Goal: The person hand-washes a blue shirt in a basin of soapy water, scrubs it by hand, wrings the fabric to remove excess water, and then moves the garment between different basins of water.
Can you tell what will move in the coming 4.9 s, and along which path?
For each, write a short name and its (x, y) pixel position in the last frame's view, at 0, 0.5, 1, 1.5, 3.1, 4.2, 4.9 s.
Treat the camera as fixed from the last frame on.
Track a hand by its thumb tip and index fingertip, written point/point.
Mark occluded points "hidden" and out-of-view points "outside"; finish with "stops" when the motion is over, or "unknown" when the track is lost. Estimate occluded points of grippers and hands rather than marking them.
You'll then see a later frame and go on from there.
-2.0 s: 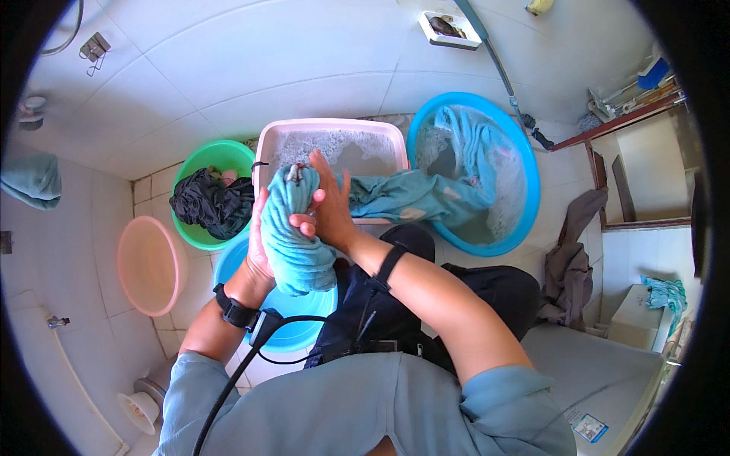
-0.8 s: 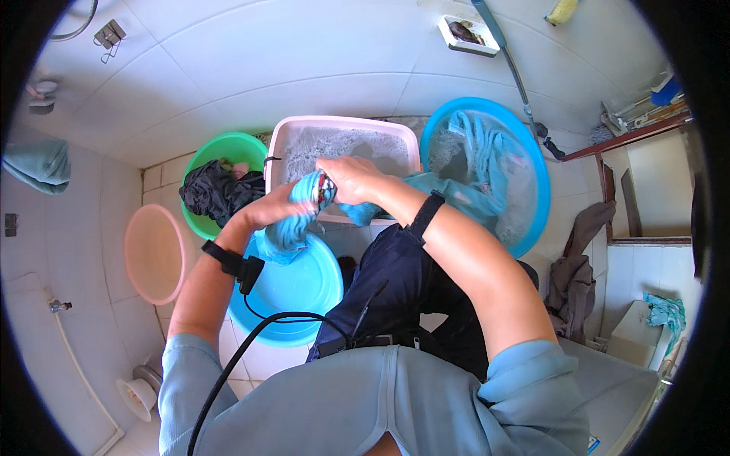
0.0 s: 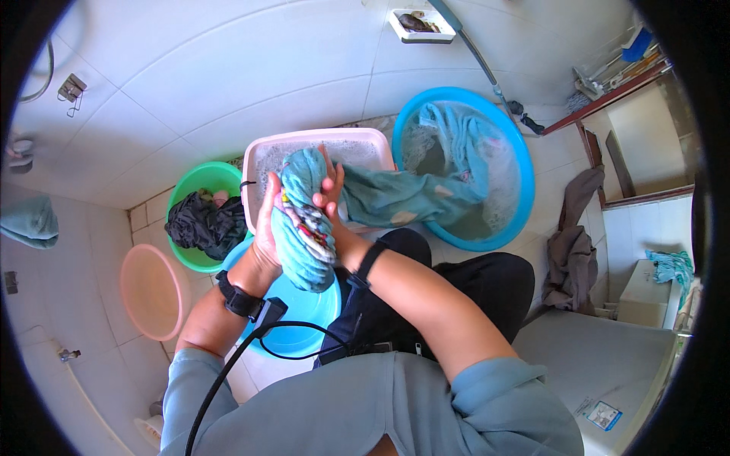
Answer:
light blue patterned shirt: (376, 196) (383, 175) (387, 188) (375, 190) (388, 195) (433, 193) (429, 190)
left hand: (269, 171)/(330, 181) (297, 215)/(287, 198) (302, 205)/(287, 179) (282, 171)/(312, 177) (302, 239)/(285, 208) (362, 248)/(362, 221) (398, 219)/(397, 192)
right hand: (303, 194)/(318, 154) (317, 172)/(298, 156) (318, 207)/(321, 184) (287, 202)/(272, 189) (314, 227)/(313, 204) (476, 178)/(475, 164) (445, 209)/(448, 211)

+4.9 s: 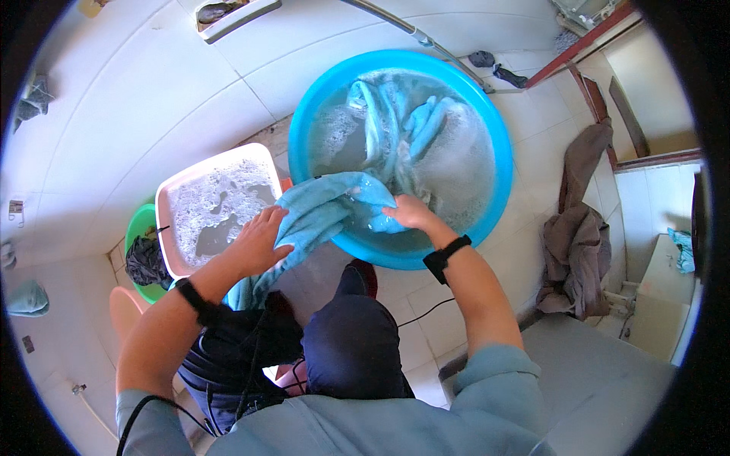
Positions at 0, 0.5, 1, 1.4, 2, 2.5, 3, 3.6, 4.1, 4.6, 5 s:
light blue patterned shirt: (331, 205) (350, 196) (333, 209) (337, 205) (310, 223) (325, 204) (308, 188) (329, 203) (295, 257) (324, 221) (316, 201)
left hand: (287, 252)/(285, 217) (286, 267)/(262, 216) (284, 276)/(264, 221) (280, 275)/(265, 234) (296, 236)/(303, 219) (313, 213)/(334, 237) (308, 199)/(324, 225) (313, 210)/(310, 189) (327, 175)/(359, 204) (305, 155)/(362, 168) (335, 212)/(334, 213)
right hand: (383, 212)/(393, 211) (425, 146)/(429, 145) (406, 176)/(398, 159) (383, 231)/(372, 211) (322, 233)/(315, 199) (352, 195)/(344, 175) (322, 170)/(318, 147) (336, 229)/(331, 209) (310, 236)/(301, 225) (354, 208)/(370, 173) (352, 165)/(354, 130)

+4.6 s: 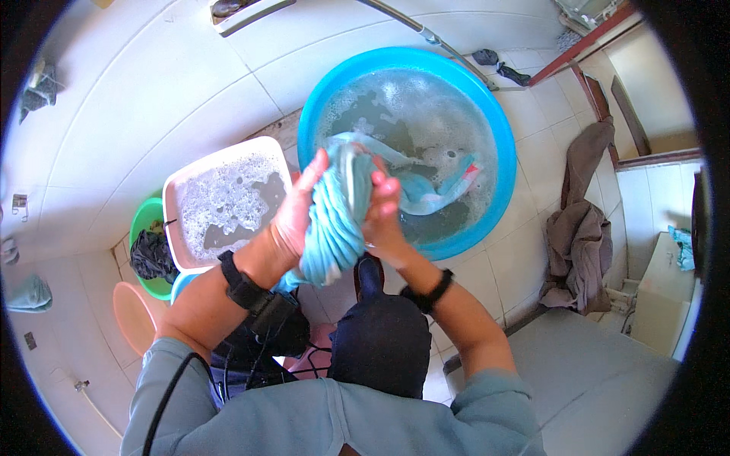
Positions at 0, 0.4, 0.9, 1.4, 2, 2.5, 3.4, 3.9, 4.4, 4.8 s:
light blue patterned shirt: (340, 211) (329, 193) (348, 188) (324, 215) (346, 209) (330, 185) (338, 172) (291, 162) (192, 245) (190, 176)
left hand: (319, 148)/(374, 162) (347, 204)/(344, 206) (326, 193)/(329, 166) (299, 157)/(360, 210) (310, 133)/(383, 147) (321, 221)/(313, 192) (318, 253)/(341, 247) (237, 237)/(235, 236) (149, 304)/(147, 295) (131, 232)/(128, 225)
right hand: (364, 201)/(380, 167) (362, 160)/(364, 126) (355, 209)/(351, 188) (353, 195)/(351, 168) (350, 188)/(375, 144) (356, 180)/(339, 150) (375, 180)/(381, 154) (370, 138)/(380, 99) (267, 190)/(249, 167) (278, 170)/(274, 138)

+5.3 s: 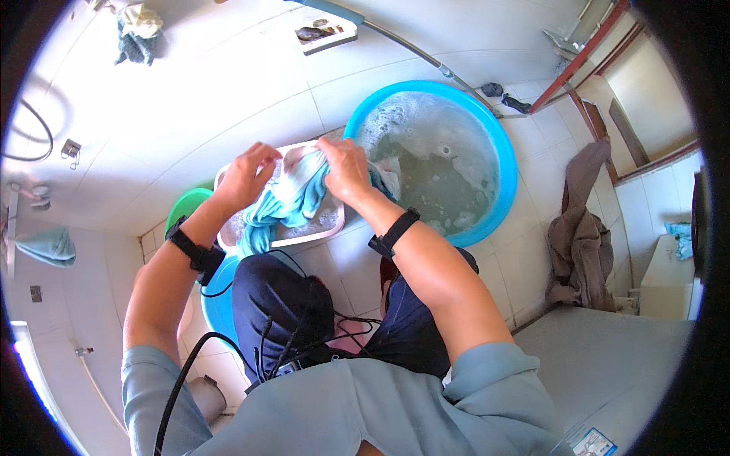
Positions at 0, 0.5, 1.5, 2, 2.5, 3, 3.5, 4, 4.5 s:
light blue patterned shirt: (294, 192) (302, 208) (339, 183) (332, 159) (357, 165) (356, 171) (341, 192) (355, 160) (367, 158)
left hand: (275, 165)/(282, 158) (330, 171)/(341, 195) (322, 127)/(375, 151) (343, 175)/(346, 178) (334, 163)/(339, 146) (351, 194)/(362, 173) (336, 130)/(378, 139) (327, 105)/(387, 121) (359, 107)/(404, 143)
right hand: (333, 166)/(320, 150) (327, 176)/(308, 172) (344, 168)/(348, 151) (364, 138)/(365, 107) (375, 178)/(371, 163) (379, 184)/(373, 164) (360, 151)/(347, 137) (398, 151)/(388, 125) (381, 120)/(398, 92)

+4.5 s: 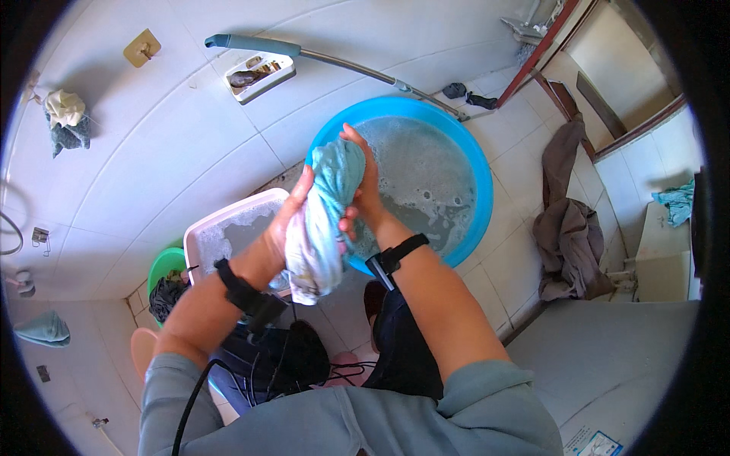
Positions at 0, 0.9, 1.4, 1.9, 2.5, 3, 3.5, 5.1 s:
light blue patterned shirt: (323, 217) (330, 207) (309, 245) (333, 212) (341, 238) (327, 209) (336, 243) (330, 226)
left hand: (303, 164)/(360, 195) (332, 231)/(314, 202) (288, 184)/(330, 189) (310, 172)/(341, 172) (369, 216)/(353, 218) (312, 172)/(341, 181) (365, 211)/(347, 198) (328, 185)/(347, 197)
right hand: (332, 165)/(347, 132) (350, 209)/(343, 189) (315, 217)/(295, 206) (368, 159)/(350, 172) (350, 165)/(359, 160) (372, 154)/(354, 174) (344, 161)/(354, 151) (347, 150)/(344, 126)

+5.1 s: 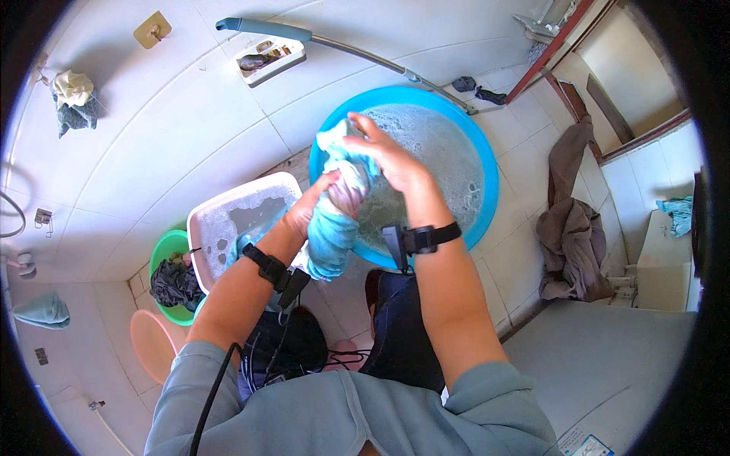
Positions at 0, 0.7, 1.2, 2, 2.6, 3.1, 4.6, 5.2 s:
light blue patterned shirt: (336, 211) (327, 231) (312, 226) (261, 252) (256, 236) (268, 238) (232, 252) (245, 259)
left hand: (336, 170)/(355, 183) (364, 207)/(359, 196) (330, 194)/(306, 175) (203, 255)/(205, 250) (221, 264)/(221, 263) (259, 277)/(232, 257) (215, 268)/(211, 254) (249, 288)/(240, 281)
right hand: (357, 135)/(355, 112) (332, 163)/(335, 154) (323, 151)/(336, 142) (250, 232)/(257, 221) (276, 262)/(255, 238) (294, 260)/(282, 234) (258, 228)/(254, 216) (263, 258)/(239, 250)

